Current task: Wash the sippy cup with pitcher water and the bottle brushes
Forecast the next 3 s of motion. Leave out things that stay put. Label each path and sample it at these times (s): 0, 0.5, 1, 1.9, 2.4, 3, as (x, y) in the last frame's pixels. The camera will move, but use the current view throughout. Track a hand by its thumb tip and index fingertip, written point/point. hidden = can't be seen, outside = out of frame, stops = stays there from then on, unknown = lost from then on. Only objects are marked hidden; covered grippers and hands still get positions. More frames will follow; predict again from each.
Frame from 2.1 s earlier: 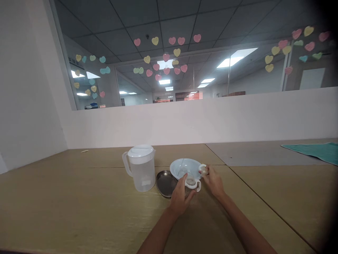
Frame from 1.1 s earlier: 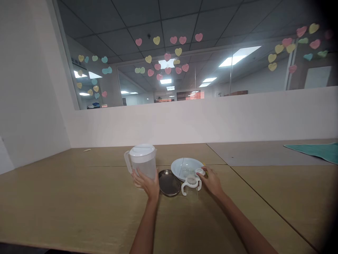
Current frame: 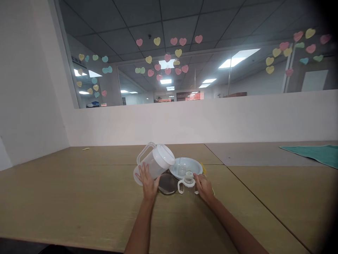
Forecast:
translucent lidded pitcher: (155, 164) (155, 163) (156, 163) (167, 164) (146, 160) (144, 162)
left hand: (160, 172)/(148, 163) (158, 173)/(153, 163) (158, 174)/(156, 164) (163, 174)/(157, 165) (155, 168)/(136, 167) (153, 168)/(133, 166)
right hand: (195, 174)/(196, 185) (194, 174)/(195, 184) (194, 175)/(195, 184) (193, 174)/(195, 183) (194, 173)/(196, 181) (206, 179)/(207, 178)

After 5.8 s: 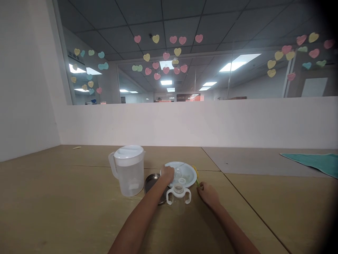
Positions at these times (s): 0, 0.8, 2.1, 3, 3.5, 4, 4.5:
yellow sponge bottle brush: (198, 181) (207, 162) (188, 171) (186, 179) (188, 174) (191, 173) (193, 173)
straw with white weighted ball: hidden (172, 169) (172, 169) (164, 160) hidden hidden hidden
right hand: (199, 187)/(199, 189) (210, 175)/(207, 172) (200, 183)/(196, 177) (201, 184)/(199, 185) (204, 182)/(201, 182) (205, 182)/(203, 182) (206, 181)/(203, 181)

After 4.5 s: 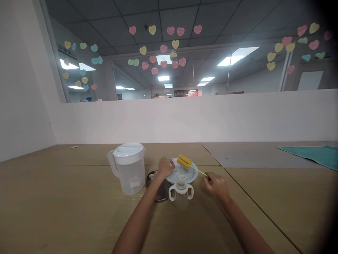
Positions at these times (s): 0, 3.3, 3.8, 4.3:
clear dome cap: (174, 169) (159, 180) stops
left hand: (174, 166)/(173, 165) (161, 166)/(158, 170) stops

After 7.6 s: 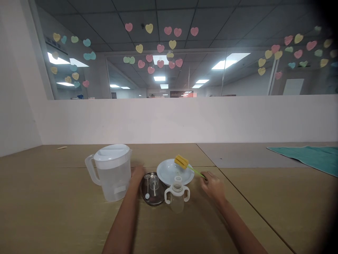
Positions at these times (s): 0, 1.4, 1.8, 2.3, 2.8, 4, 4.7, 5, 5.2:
clear silicone nipple: hidden hidden hidden hidden hidden (179, 153) (153, 188) (155, 188) (157, 190)
left hand: (146, 170)/(143, 169) (145, 171)/(142, 171) (146, 158)/(147, 159) (169, 163)/(170, 163) (171, 166)/(172, 164) (175, 152)/(175, 152) (152, 186)/(154, 184) (155, 187)/(157, 184) (158, 193)/(159, 190)

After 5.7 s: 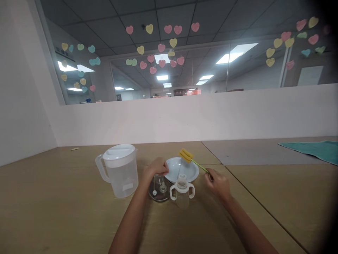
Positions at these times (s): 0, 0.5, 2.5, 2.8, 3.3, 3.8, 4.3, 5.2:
clear sippy cup with white handles: (182, 194) (182, 194) (182, 194) (182, 194) (183, 195) (191, 199) (175, 162) (165, 156)
white screw collar: (182, 176) hidden hidden hidden hidden hidden (163, 190) (163, 190)
left hand: (167, 173)/(168, 174) (179, 178)/(182, 176) unknown
right hand: (209, 173)/(206, 171) (209, 173)/(206, 171) (208, 174)/(205, 172) (208, 174)/(205, 173) (208, 174)/(206, 172) (209, 174)/(206, 172) (211, 175)/(207, 173) (215, 172)/(215, 175)

